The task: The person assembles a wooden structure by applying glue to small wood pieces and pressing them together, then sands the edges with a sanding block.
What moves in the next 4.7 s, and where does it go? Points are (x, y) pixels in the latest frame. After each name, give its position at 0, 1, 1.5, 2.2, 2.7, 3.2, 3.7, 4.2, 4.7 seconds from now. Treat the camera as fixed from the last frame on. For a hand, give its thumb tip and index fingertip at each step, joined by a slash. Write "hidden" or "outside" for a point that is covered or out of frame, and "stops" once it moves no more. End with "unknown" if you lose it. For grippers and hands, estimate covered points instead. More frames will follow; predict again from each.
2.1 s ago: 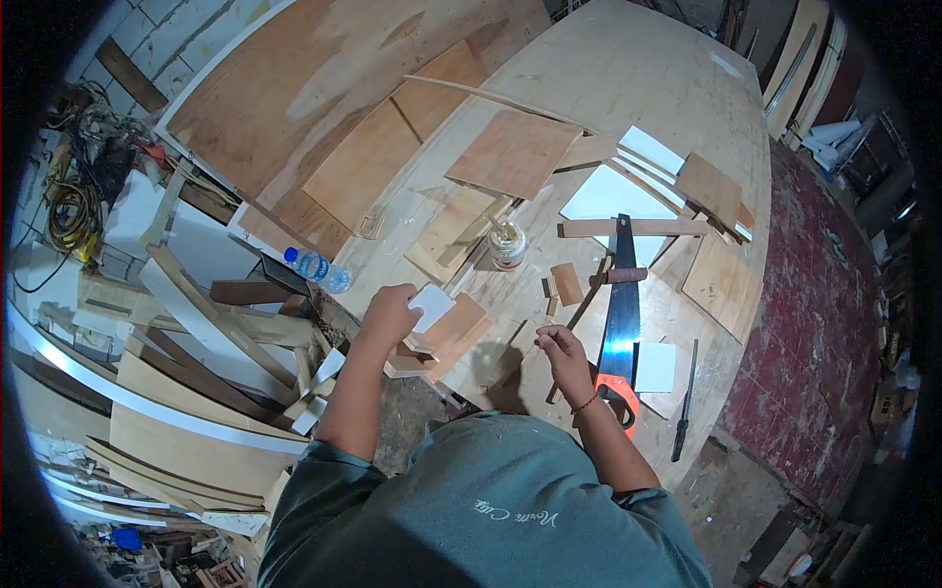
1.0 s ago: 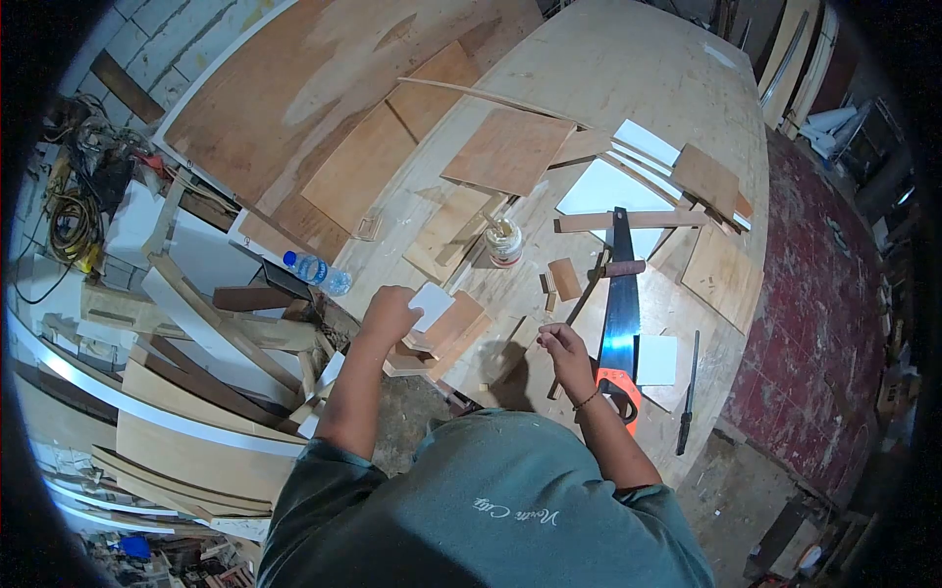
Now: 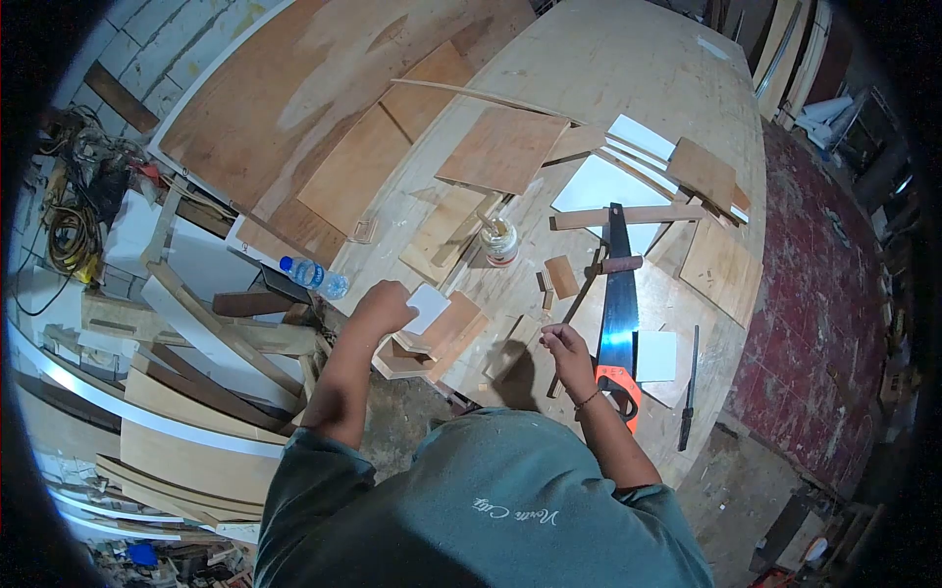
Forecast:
small white-faced plywood panel: (425, 307) (422, 307) (426, 303) (442, 298) (434, 293) (433, 301) (433, 301) (433, 302) (447, 287)
left hand: (413, 314)/(400, 307) (413, 314)/(399, 309) (416, 306)/(402, 303) (415, 300)/(420, 294) (427, 298)/(415, 291) (425, 308)/(416, 299) (425, 310)/(415, 303) (424, 311)/(416, 307) (436, 301)/(431, 302)
right hand: (546, 335)/(543, 334) (546, 339)/(543, 337) (546, 340)/(543, 337) (469, 298)/(462, 280) (562, 310)/(558, 307) (573, 335)/(568, 334) (572, 341)/(568, 339) (576, 344)/(571, 345) (563, 347)/(558, 342)

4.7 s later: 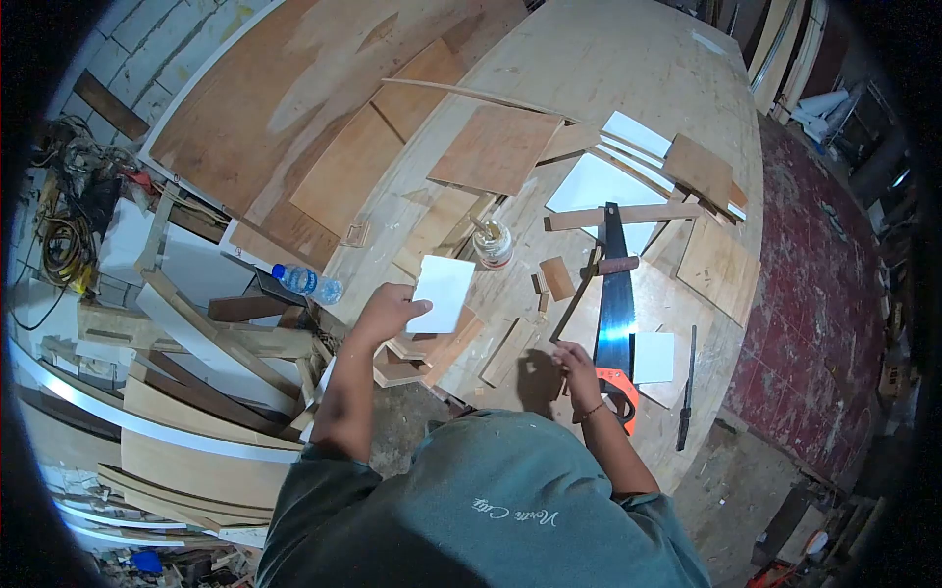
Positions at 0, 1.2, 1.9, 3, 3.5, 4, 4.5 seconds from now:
small white-faced plywood panel: (440, 294) (428, 306) (429, 307) stops
left hand: (430, 309)/(425, 310) (427, 305)/(415, 297) (420, 318)/(414, 309) (419, 317)/(412, 311) (414, 316)/(409, 309) (424, 320)/(408, 316) (409, 296)/(400, 317)

